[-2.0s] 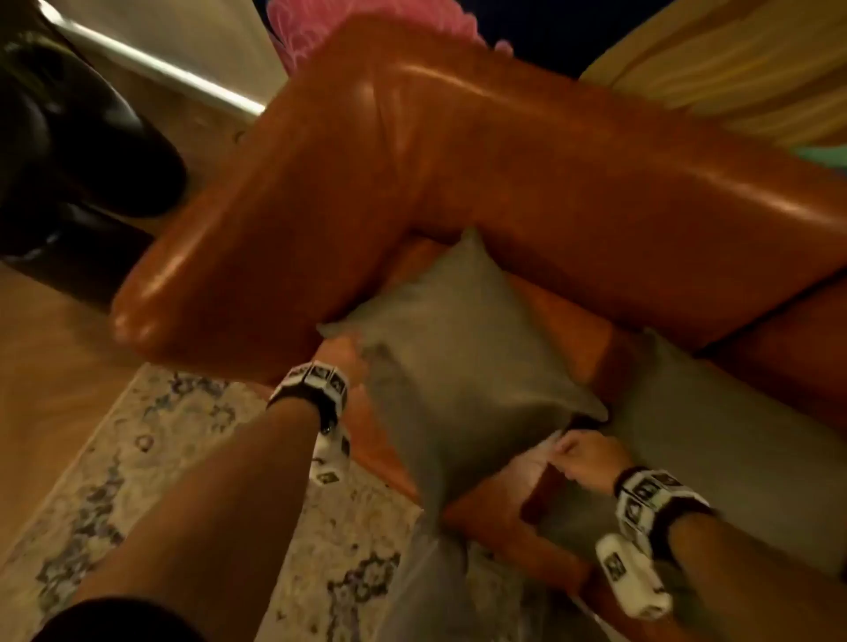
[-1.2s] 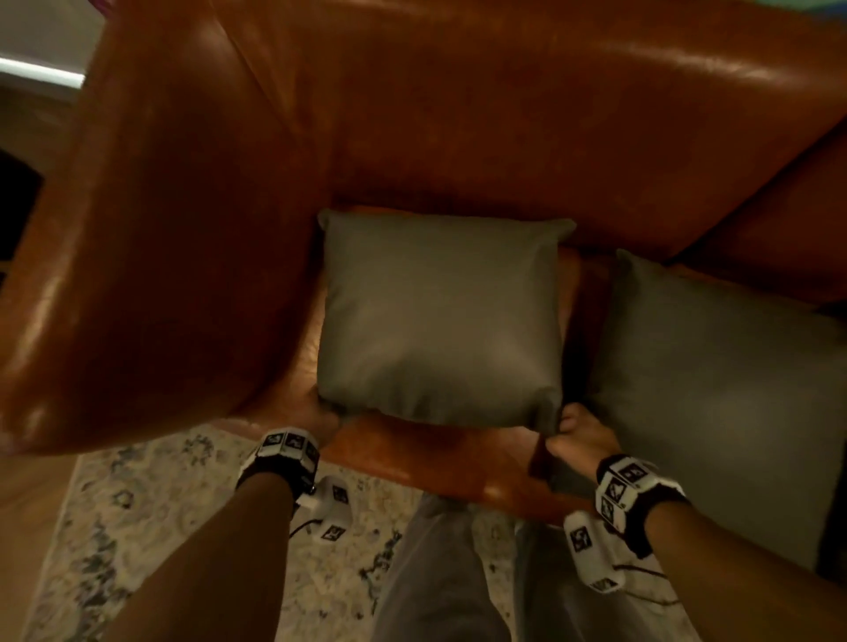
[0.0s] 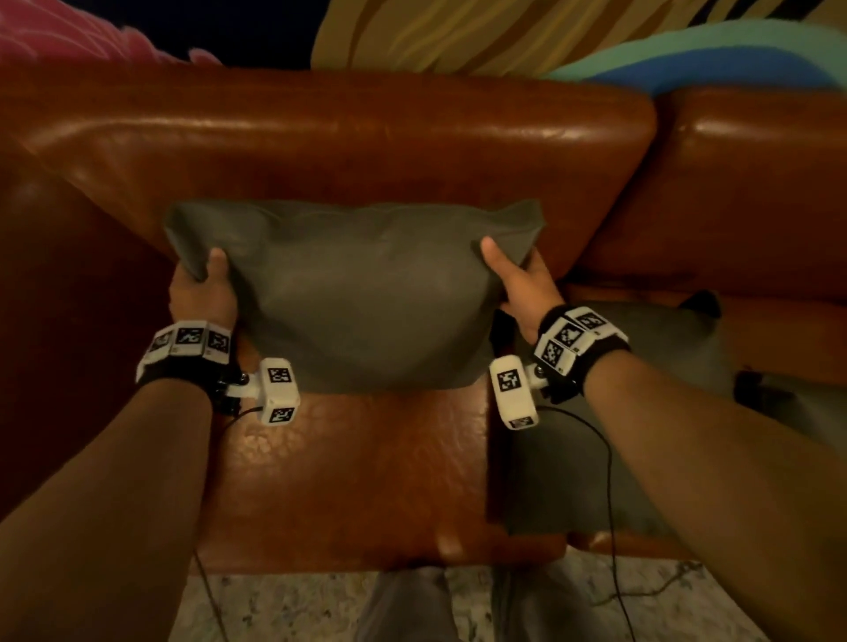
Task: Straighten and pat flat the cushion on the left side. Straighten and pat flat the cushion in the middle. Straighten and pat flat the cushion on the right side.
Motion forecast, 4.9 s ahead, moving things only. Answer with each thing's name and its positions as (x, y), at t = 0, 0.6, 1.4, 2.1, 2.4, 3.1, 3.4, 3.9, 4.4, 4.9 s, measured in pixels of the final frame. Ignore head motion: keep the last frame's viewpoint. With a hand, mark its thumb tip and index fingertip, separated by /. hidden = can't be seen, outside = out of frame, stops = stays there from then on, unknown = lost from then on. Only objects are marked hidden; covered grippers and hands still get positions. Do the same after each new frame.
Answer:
gray-green square cushion: (360, 294) (346, 304) stops
gray-green square cushion: (602, 417) (632, 414) (640, 411) (653, 411) (665, 299) (631, 288) stops
gray-green square cushion: (807, 410) (807, 410) (807, 410) (807, 410) (807, 410) (807, 410) outside (790, 457) (766, 475) (721, 491)
left hand: (215, 244)/(202, 253) (501, 415)/(491, 409) (566, 432)/(519, 449) (606, 360)/(545, 358) (598, 302)/(567, 289) (795, 431)/(785, 434) outside/(841, 387) (813, 529)/(774, 514) outside outside/(749, 381)
right hand: (479, 232)/(502, 233) (727, 421)/(743, 429) (749, 374)/(750, 365) (765, 371)/(753, 364) (825, 306)/(805, 291) outside outside outside outside outside

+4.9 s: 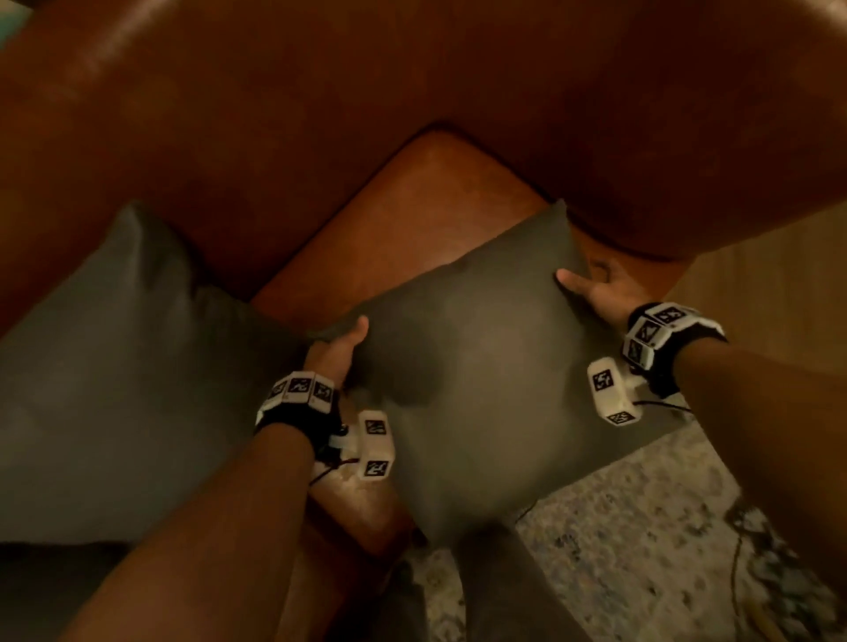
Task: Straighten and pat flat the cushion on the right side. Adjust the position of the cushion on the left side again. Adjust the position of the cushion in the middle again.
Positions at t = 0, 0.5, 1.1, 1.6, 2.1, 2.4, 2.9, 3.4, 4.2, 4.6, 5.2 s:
gray-green square cushion: (46, 589) (46, 589) (46, 589) (46, 589) outside outside outside outside stops
gray-green square cushion: (126, 397) (126, 397) (126, 397) (126, 397) (126, 397) (126, 397) (126, 397) (126, 397) (83, 437) (89, 414) (101, 429)
gray-green square cushion: (496, 377) (375, 168) (395, 162) stops
left hand: (368, 311)/(345, 335) (201, 205)/(151, 207) (212, 458)/(207, 461) outside outside outside outside outside outside outside (154, 580)/(166, 566)
right hand: (554, 265)/(589, 257) (436, 77)/(483, 10) (379, 382)/(366, 390) outside outside outside outside (154, 499)/(188, 488) (19, 428)/(106, 337) (21, 393)/(109, 318) (354, 397)/(348, 396)

